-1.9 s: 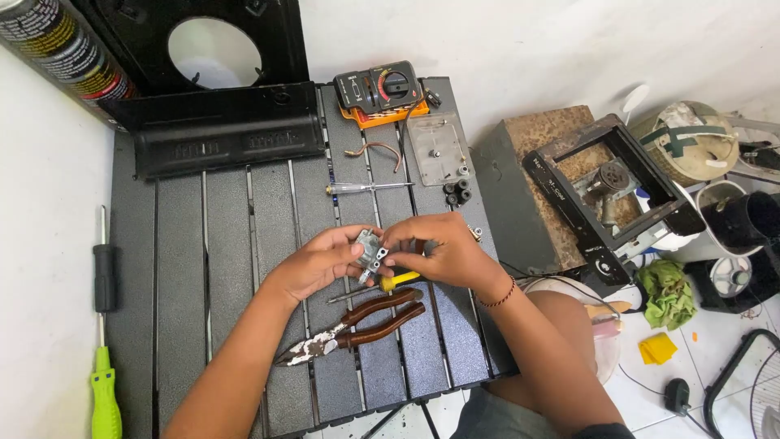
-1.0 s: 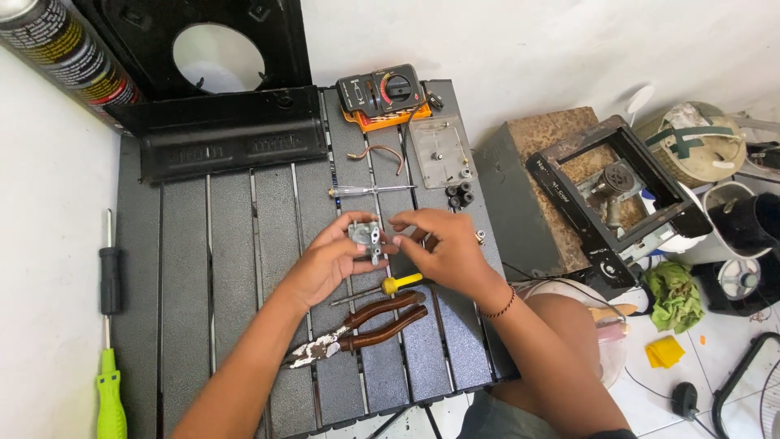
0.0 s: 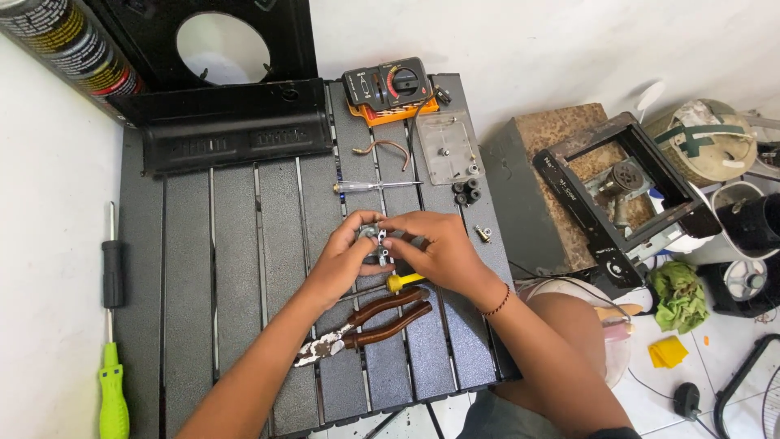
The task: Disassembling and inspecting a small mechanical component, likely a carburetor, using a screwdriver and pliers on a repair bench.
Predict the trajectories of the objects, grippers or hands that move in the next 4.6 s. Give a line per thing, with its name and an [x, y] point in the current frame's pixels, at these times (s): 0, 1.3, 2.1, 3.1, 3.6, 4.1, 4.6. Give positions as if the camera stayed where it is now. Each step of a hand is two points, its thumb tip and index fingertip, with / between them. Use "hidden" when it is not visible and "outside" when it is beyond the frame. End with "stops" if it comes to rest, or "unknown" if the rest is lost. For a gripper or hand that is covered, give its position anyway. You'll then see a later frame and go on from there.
left hand: [376, 242]/[388, 220] [380, 247]/[388, 227] [370, 241]/[382, 231] [372, 246]/[385, 232] [377, 247]/[384, 230] [370, 242]/[370, 216] [370, 240]/[368, 214]
right hand: [387, 240]/[378, 225] [388, 245]/[374, 234] [485, 226]/[480, 224] [434, 218]/[436, 220] [387, 236]/[382, 235] [379, 232]/[378, 227] [381, 231]/[374, 234]

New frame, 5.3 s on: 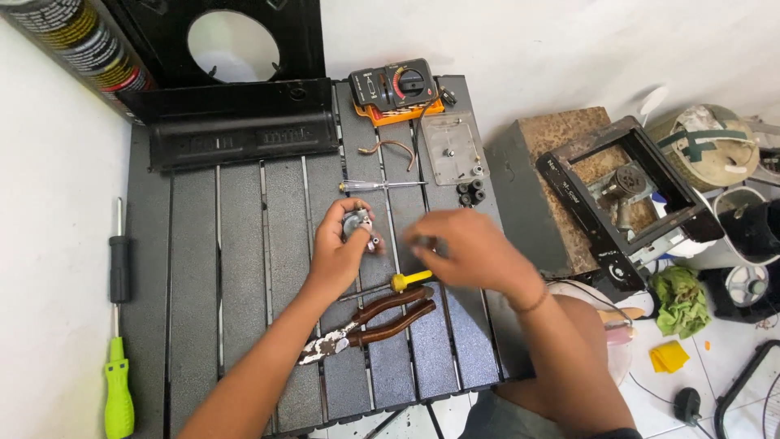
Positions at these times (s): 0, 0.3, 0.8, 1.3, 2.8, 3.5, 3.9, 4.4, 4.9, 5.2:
small grey metal valve body: [357, 227] [356, 223] [348, 217] [347, 219] [345, 220] [321, 217] [327, 212] [333, 214] [338, 217] [341, 218]
yellow and black screwdriver: [401, 282] [404, 283] [427, 248] [431, 218] [422, 225] [400, 212] [411, 215] [414, 216] [421, 217] [425, 219]
left hand: [367, 228]/[371, 210] [361, 221]/[367, 205] [350, 216]/[354, 200] [355, 220]/[356, 203] [356, 222]/[354, 206] [330, 221]/[316, 195] [333, 217]/[321, 190] [337, 219]/[326, 191] [341, 219]/[334, 192] [346, 222]/[339, 194]
right hand: [416, 247]/[405, 246] [441, 279]/[428, 263] [461, 243]/[445, 226] [454, 231]/[476, 213] [438, 241]/[459, 221] [432, 213]/[439, 197] [447, 216]/[444, 210] [439, 228]/[447, 206] [454, 221]/[455, 213] [452, 221]/[460, 216]

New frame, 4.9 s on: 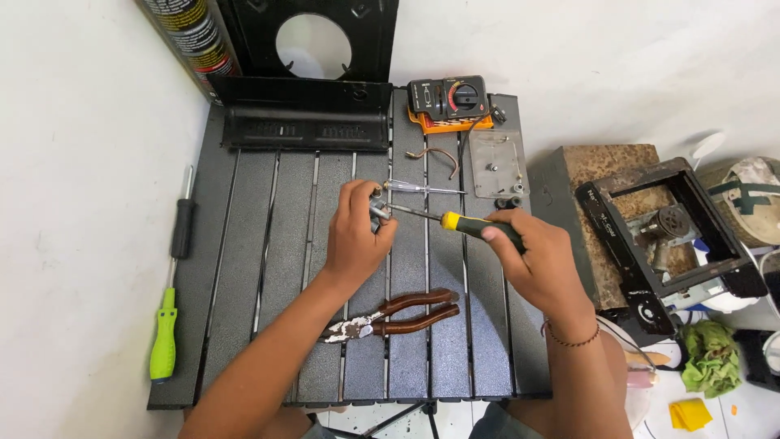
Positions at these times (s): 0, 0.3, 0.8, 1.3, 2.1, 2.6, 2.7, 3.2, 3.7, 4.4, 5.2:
small grey metal valve body: [378, 212] [381, 213] [387, 220] [391, 212] [393, 217] [392, 228] [393, 228] [392, 233] [384, 231] stops
yellow and black screwdriver: [457, 223] [461, 225] [469, 228] [467, 223] [483, 218] [480, 220] [478, 221] [480, 225] [469, 234] stops
left hand: [381, 215]/[379, 188] [385, 217]/[383, 191] [393, 226]/[394, 201] [397, 221]/[402, 192] [394, 213]/[404, 193] [395, 218]/[404, 207] [394, 218]/[403, 207] [396, 235]/[406, 217] [396, 247]/[401, 223] stops
right hand: [488, 231]/[490, 224] [486, 231]/[494, 227] [497, 235]/[521, 214] [483, 241]/[507, 209] [514, 226]/[533, 202] [503, 232]/[520, 204] [504, 233]/[519, 204] [502, 235]/[529, 204] [485, 247]/[506, 221] [485, 251]/[507, 220] [489, 256]/[501, 223]

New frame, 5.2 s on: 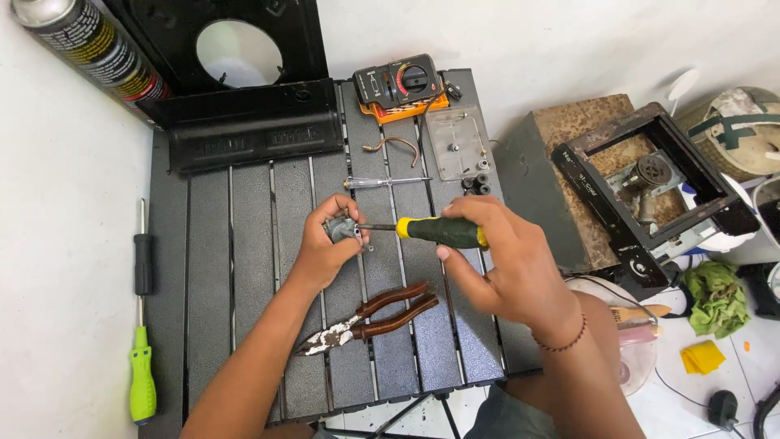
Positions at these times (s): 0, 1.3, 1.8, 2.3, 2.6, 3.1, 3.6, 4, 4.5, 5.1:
small grey metal valve body: [342, 229] [326, 233] [325, 229] [333, 233] [299, 211] [319, 215] [328, 221] [326, 224] [325, 223] [326, 229]
left hand: [363, 242]/[356, 221] [340, 231]/[334, 223] [343, 234]/[337, 221] [347, 237]/[342, 227] [320, 213]/[308, 200] [312, 206]/[322, 192] [322, 221]/[334, 198] [329, 227]/[336, 202] [326, 224]/[331, 200] [320, 225]/[333, 206]
right hand: [440, 246]/[445, 209] [446, 236]/[440, 239] [431, 249]/[424, 228] [449, 235]/[440, 230] [447, 236]/[437, 228] [463, 224]/[462, 205] [484, 207]/[478, 202] stops

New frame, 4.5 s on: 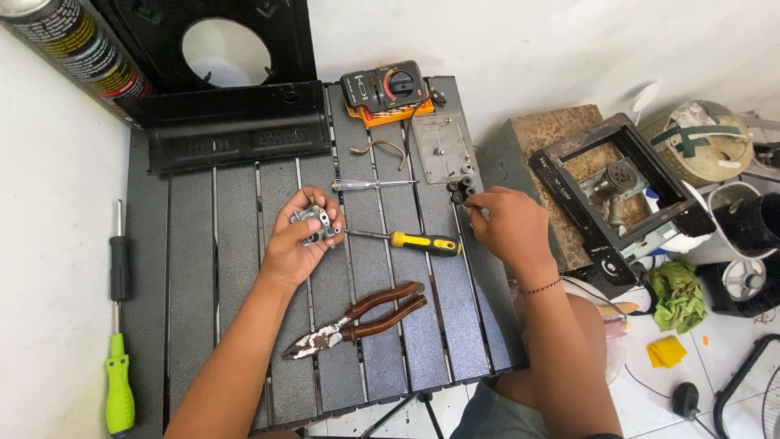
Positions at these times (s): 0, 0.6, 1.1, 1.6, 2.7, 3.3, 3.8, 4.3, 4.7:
small grey metal valve body: [316, 224] [317, 231] [323, 235] [328, 238] [350, 238] [366, 244] [360, 247] [360, 249] [355, 229]
left hand: [318, 225]/[322, 202] [311, 227]/[324, 208] [319, 235]/[326, 214] [347, 255]/[338, 226] [347, 232]/[352, 211] [367, 240]/[361, 228] [357, 239]/[354, 229] [360, 245]/[359, 232] [375, 244]/[361, 210]
right hand: [473, 209]/[465, 203] [468, 212]/[463, 206] [458, 197]/[457, 193] [386, 238]/[383, 233] [392, 224]/[389, 223] [387, 238]/[392, 240] [376, 242]/[383, 251] [376, 244]/[386, 254] [388, 223]/[392, 218]

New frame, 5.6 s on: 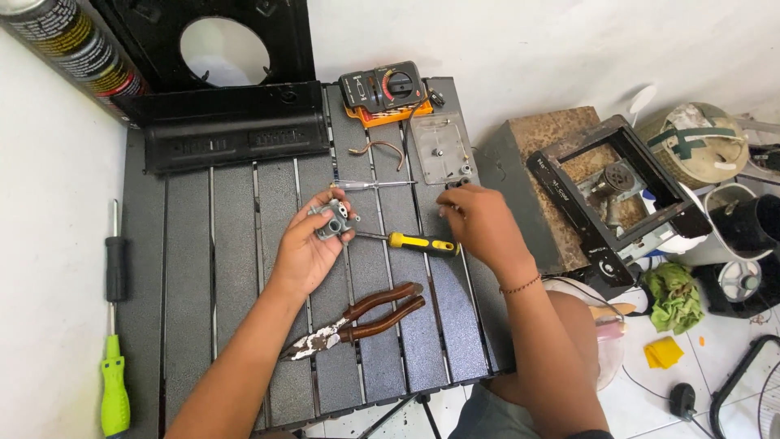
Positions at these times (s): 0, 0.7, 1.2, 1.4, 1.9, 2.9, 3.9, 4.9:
small grey metal valve body: [333, 219] [311, 222] [309, 221] [308, 221] [307, 220] [292, 217] [303, 221] [306, 219]
yellow and black screwdriver: [403, 241] [414, 225] [404, 228] [402, 227] [400, 227] [382, 226] [396, 225] [405, 236]
left hand: [330, 215]/[341, 192] [332, 231]/[331, 208] [334, 226]/[327, 209] [335, 225]/[327, 209] [334, 223]/[325, 207] [309, 219]/[310, 206] [326, 223]/[323, 207] [332, 226]/[324, 202]
right hand: [444, 209]/[436, 203] [435, 233]/[419, 216] [420, 234]/[404, 220] [417, 235]/[403, 221] [414, 233]/[399, 219] [390, 227]/[389, 228] [408, 229]/[408, 218] [417, 250]/[416, 238]

